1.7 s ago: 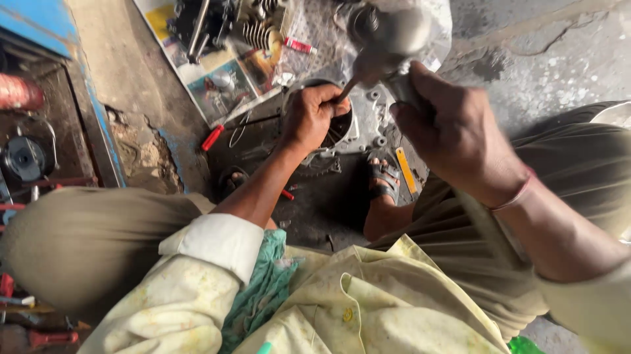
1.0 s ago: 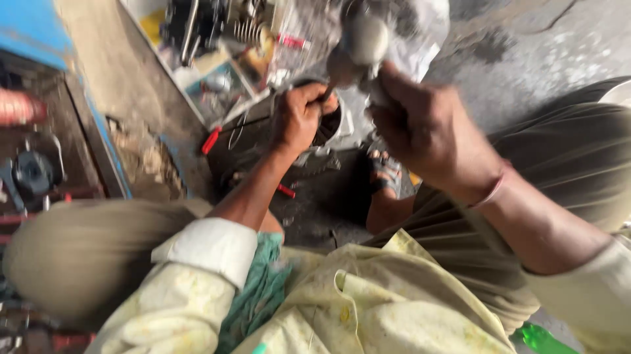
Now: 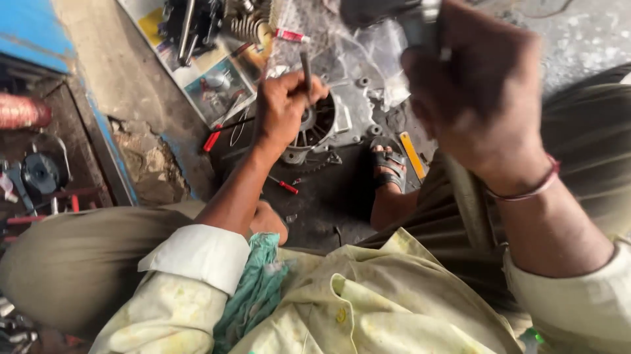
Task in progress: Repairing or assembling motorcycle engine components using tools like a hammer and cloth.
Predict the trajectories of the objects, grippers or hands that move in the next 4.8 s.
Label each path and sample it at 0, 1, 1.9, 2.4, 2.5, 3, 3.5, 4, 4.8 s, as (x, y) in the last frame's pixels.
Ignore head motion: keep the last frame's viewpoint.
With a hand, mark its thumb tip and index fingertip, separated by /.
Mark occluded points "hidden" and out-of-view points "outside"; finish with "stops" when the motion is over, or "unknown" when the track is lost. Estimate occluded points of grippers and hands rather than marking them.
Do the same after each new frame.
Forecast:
steel hammer: (429, 59) (374, 104) (345, 78) (386, 88) (420, 125) (336, 80) (387, 142) (447, 108) (424, 75)
metal punch rod: (308, 84) (312, 98) (313, 90) (313, 91) (313, 89) (311, 98) (301, 90) (331, 69) (335, 77)
left hand: (320, 88)/(321, 88) (316, 107)/(316, 105) (320, 100)/(318, 99) (318, 100)/(317, 100) (318, 99)/(317, 101) (318, 107)/(315, 108) (309, 94)/(309, 96) (336, 71)/(338, 79) (339, 79)/(340, 81)
right hand: (406, 55)/(408, 64) (351, 89)/(355, 94) (332, 96)/(329, 65) (343, 74)/(354, 72) (350, 64)/(363, 70) (334, 83)/(327, 74) (324, 80)/(338, 96) (423, 84)/(418, 82) (404, 68)/(406, 66)

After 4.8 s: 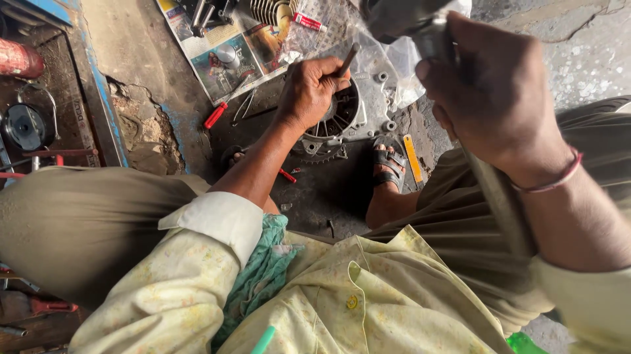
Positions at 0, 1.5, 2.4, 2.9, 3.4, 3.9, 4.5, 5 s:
steel hammer: (446, 74) (393, 80) (440, 134) (421, 146) (407, 137) (408, 119) (394, 96) (405, 86)
metal punch rod: (342, 71) (336, 90) (170, 75) (285, 168) (284, 161) (283, 159) (258, 106) (255, 84)
aluminium engine crankcase: (340, 110) (340, 110) (340, 110) (344, 134) (344, 121) (342, 117) (327, 71) (319, 62)
left hand: (346, 74)/(348, 76) (344, 95)/(341, 94) (202, 73)/(194, 78) (288, 141)/(295, 142) (294, 129)/(300, 126) (291, 113)/(297, 112) (243, 94)/(246, 94) (246, 81)/(229, 56)
right hand: (427, 65)/(427, 63) (387, 80)/(387, 70) (441, 108)/(436, 108) (412, 124)/(406, 127) (394, 123)/(391, 121) (392, 122)/(396, 114) (376, 94)/(384, 90) (389, 63)/(395, 64)

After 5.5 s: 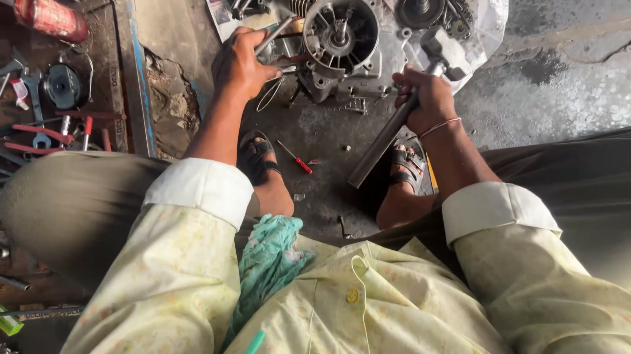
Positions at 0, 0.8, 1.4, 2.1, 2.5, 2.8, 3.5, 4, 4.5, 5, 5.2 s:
steel hammer: (416, 96) (471, 49) (414, 18) (473, 14) (473, 48) (459, 56) (484, 51) (474, 46) (474, 14) outside outside
metal punch rod: (271, 35) (325, 22) (343, 36) (345, 32) (340, 43) outside (275, 39) outside outside outside outside
aluminium engine crankcase: (350, 47) (350, 47) (350, 47) (350, 47) (350, 47) (350, 47) (350, 33) (339, 52) stops
left hand: (277, 71)/(264, 32) (342, 25)/(335, 24) (357, 43)/(350, 43) (354, 38)/(351, 48) (349, 37)/(345, 50) (303, 7)/outside (284, 73)/(273, 35) outside outside outside/(365, 8) (366, 1)/(366, 12)
right hand: (408, 66)/(408, 70) (467, 10)/(466, 21) (394, 30)/(403, 4) outside outside/(426, 4) (443, 23)/(435, 38) (472, 11)/(461, 21) (463, 22)/(454, 26) outside outside outside

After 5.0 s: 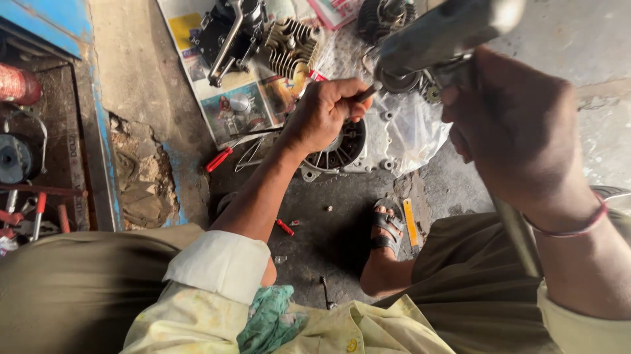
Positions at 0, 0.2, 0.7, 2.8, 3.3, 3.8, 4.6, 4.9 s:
steel hammer: (468, 98) (462, 89) (456, 85) (415, 186) (446, 173) (445, 171) (413, 170) (386, 141)
metal punch rod: (361, 97) (363, 98) (358, 102) hidden hidden (298, 100) (324, 121) (326, 121)
aluminium engine crankcase: (343, 141) (343, 141) (343, 141) (343, 141) (324, 124) (326, 156) stops
right hand: (451, 88)/(448, 94) (440, 93)/(445, 76) (503, 65)/(488, 93) (403, 159)/(399, 158) (457, 127)/(448, 143) (449, 137)/(439, 149) (396, 156)/(393, 152) (376, 146)/(377, 123)

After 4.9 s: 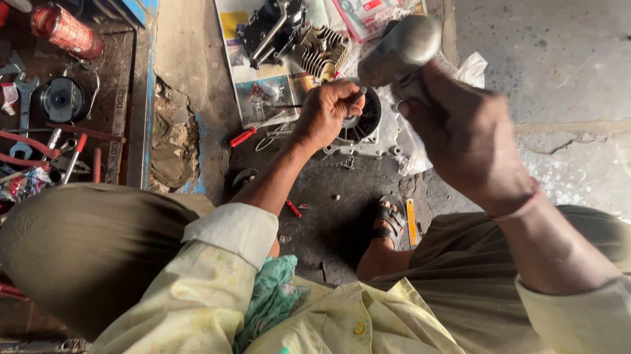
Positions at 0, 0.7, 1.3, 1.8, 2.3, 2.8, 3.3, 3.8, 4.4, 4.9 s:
steel hammer: (424, 98) (474, 120) (484, 116) (567, 72) (477, 120) (442, 132) (487, 48) (456, 107) (485, 135) (592, 88)
metal punch rod: (355, 99) (357, 77) (378, 75) (374, 87) (353, 70) (348, 90) (345, 96) (347, 92) (376, 79) (368, 94)
left hand: (360, 99)/(359, 106) (363, 75)/(364, 86) (379, 77)/(381, 85) (370, 90)/(375, 95) (361, 68)/(365, 73) (356, 93)/(356, 97) (351, 94)/(353, 103) (352, 86)/(351, 98) (379, 85)/(379, 94) (371, 100)/(368, 104)
right hand: (414, 103)/(418, 81) (453, 112)/(446, 116) (463, 113)/(458, 117) (538, 48)/(524, 50) (459, 108)/(451, 114) (436, 120)/(434, 127) (461, 60)/(460, 61) (439, 93)/(433, 97) (466, 124)/(456, 125) (578, 72)/(543, 66)

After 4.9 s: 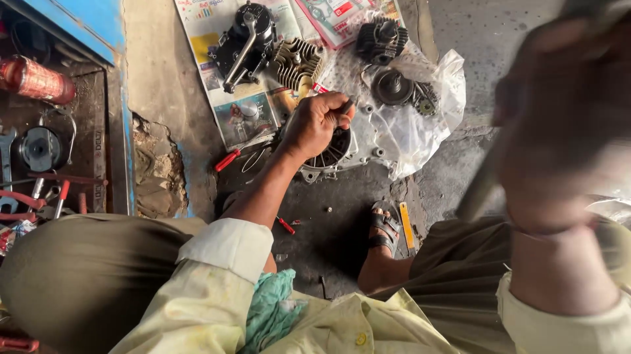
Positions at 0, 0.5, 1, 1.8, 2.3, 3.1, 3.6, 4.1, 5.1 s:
steel hammer: (513, 128) (386, 189) (355, 233) (342, 210) stops
metal punch rod: (344, 109) (318, 114) (262, 183) hidden hidden hidden hidden hidden hidden
aluminium engine crankcase: (331, 144) (331, 144) (331, 144) (318, 129) (328, 128) (334, 85) (331, 59) (356, 50) (333, 96)
left hand: (348, 115)/(345, 119) (321, 102)/(326, 111) (273, 166)/(251, 126) (265, 183)/(247, 156) (263, 164)/(274, 182) (265, 188)/(266, 155) (259, 177)/(263, 143) (263, 183)/(262, 143) (252, 183)/(259, 150)
right hand: (530, 86)/(497, 81) (383, 197)/(385, 180) (335, 245)/(331, 236) (369, 129)/(368, 133) (363, 130)/(367, 147) (401, 124)/(395, 112) (407, 124)/(403, 94) (423, 121)/(421, 91) (423, 136)/(416, 118)

